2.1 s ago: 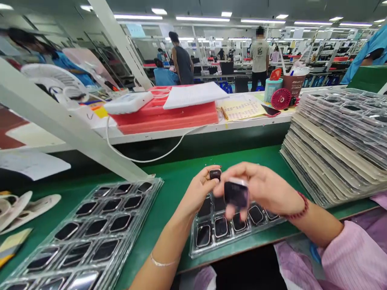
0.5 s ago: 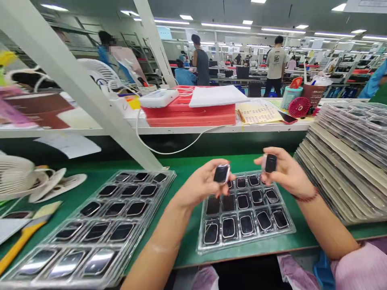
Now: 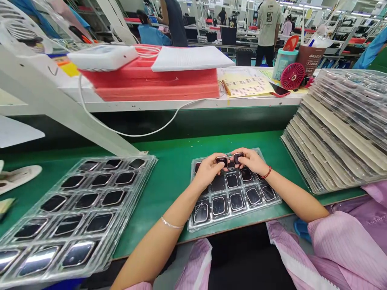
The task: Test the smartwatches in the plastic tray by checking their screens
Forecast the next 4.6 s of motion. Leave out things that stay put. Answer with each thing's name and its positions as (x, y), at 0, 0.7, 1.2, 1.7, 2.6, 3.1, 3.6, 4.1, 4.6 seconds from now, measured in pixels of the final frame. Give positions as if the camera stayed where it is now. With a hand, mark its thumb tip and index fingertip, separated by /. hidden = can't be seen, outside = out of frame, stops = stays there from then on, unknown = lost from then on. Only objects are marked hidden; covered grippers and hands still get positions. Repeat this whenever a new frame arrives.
smartwatch with square black screen: (221, 162) (221, 161) (228, 163) (226, 163) (222, 159) (215, 167) (211, 175) (207, 182) (202, 191)
smartwatch with square black screen: (239, 159) (237, 159) (236, 160) (236, 160) (235, 158) (236, 162) (217, 183) stops
smartwatch with square black screen: (232, 180) (232, 180) (232, 180) (232, 180) (232, 180) (232, 180) (232, 180) (229, 164) (226, 158)
smartwatch with square black screen: (246, 174) (246, 174) (246, 174) (246, 174) (246, 174) (246, 174) (246, 174) (244, 161) (240, 156)
left hand: (226, 163)/(227, 157) (225, 167)/(225, 155) (230, 165)/(228, 149) (230, 166)/(229, 151) (225, 162)/(224, 154) (220, 167)/(219, 161) (215, 178)/(217, 175) (232, 166)/(233, 162) (226, 157)/(226, 147)

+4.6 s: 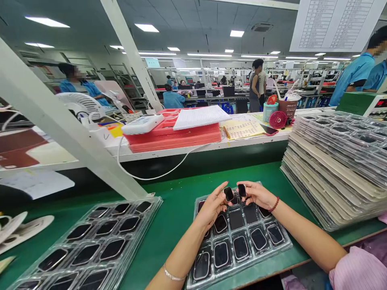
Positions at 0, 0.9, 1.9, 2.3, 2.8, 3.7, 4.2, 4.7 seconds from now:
left hand: (228, 193)/(229, 183) (230, 194)/(232, 192) stops
right hand: (244, 191)/(237, 185) (242, 191)/(239, 190) (240, 196)/(237, 193) (239, 196)/(237, 193) (241, 197)/(238, 190) (242, 200)/(236, 192) (243, 191)/(238, 192) (242, 197)/(237, 191)

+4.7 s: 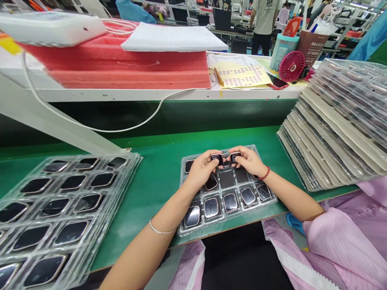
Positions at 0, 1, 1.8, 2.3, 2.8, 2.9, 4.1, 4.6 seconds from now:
left hand: (221, 161)/(222, 153) (221, 161)/(223, 155) (222, 163)/(221, 154) (222, 163)/(221, 152) (221, 163)/(221, 151) (219, 166)/(221, 150) (222, 163)/(222, 151) (220, 157)/(217, 145)
right hand: (234, 160)/(229, 153) (233, 160)/(228, 156) (234, 162)/(226, 153) (234, 162)/(227, 152) (234, 162)/(227, 152) (235, 162)/(227, 151) (234, 162)/(227, 152) (232, 156)/(227, 142)

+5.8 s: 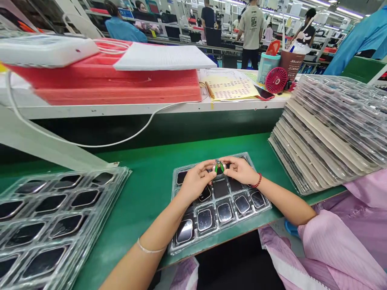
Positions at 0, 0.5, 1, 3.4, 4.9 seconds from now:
smartwatch with square black screen: (216, 168) (211, 166) (216, 179) (220, 189) (220, 189)
smartwatch with square black screen: (222, 167) (225, 164) (235, 176) (235, 183) (235, 183)
smartwatch with square black screen: (184, 231) (184, 231) (184, 231) (213, 167) (213, 166)
left hand: (219, 172)/(216, 163) (214, 168)/(213, 160) (224, 178)/(224, 179) (216, 168)/(214, 162) (216, 167)/(212, 161)
right hand: (223, 172)/(218, 162) (225, 169)/(219, 158) (231, 174)/(232, 175) unknown

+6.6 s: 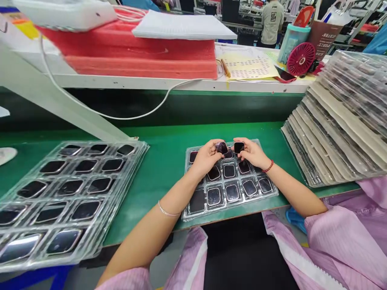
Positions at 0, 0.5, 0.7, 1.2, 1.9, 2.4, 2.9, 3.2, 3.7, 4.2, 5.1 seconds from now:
left hand: (224, 154)/(225, 141) (225, 146)/(226, 138) (225, 150)/(226, 140) (226, 149)/(226, 145) (228, 152)/(227, 147) (227, 152)/(227, 147) (229, 152)/(229, 149) (228, 156)/(226, 145) (226, 154)/(225, 146) (225, 146)/(226, 141) (227, 151)/(228, 148)
right hand: (239, 154)/(233, 140) (241, 148)/(235, 140) (239, 148)/(233, 138) (239, 150)/(233, 145) (236, 151)/(234, 147) (236, 153)/(233, 149) (236, 152)/(233, 150) (237, 155)/(232, 144) (238, 155)/(231, 147) (237, 150)/(232, 146) (237, 152)/(232, 150)

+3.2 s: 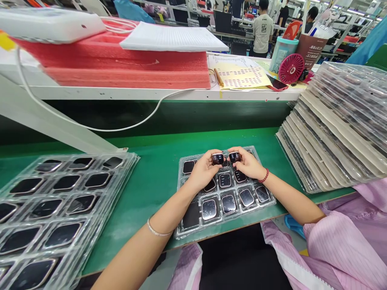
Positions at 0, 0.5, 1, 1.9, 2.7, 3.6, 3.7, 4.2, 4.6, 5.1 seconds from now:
left hand: (224, 166)/(222, 154) (222, 164)/(221, 155) (220, 156)/(222, 150) (223, 161)/(224, 157) (224, 162)/(225, 158) (223, 166)/(223, 154) (223, 166)/(223, 155) (223, 166)/(223, 153) (223, 165)/(223, 154) (218, 169)/(223, 151)

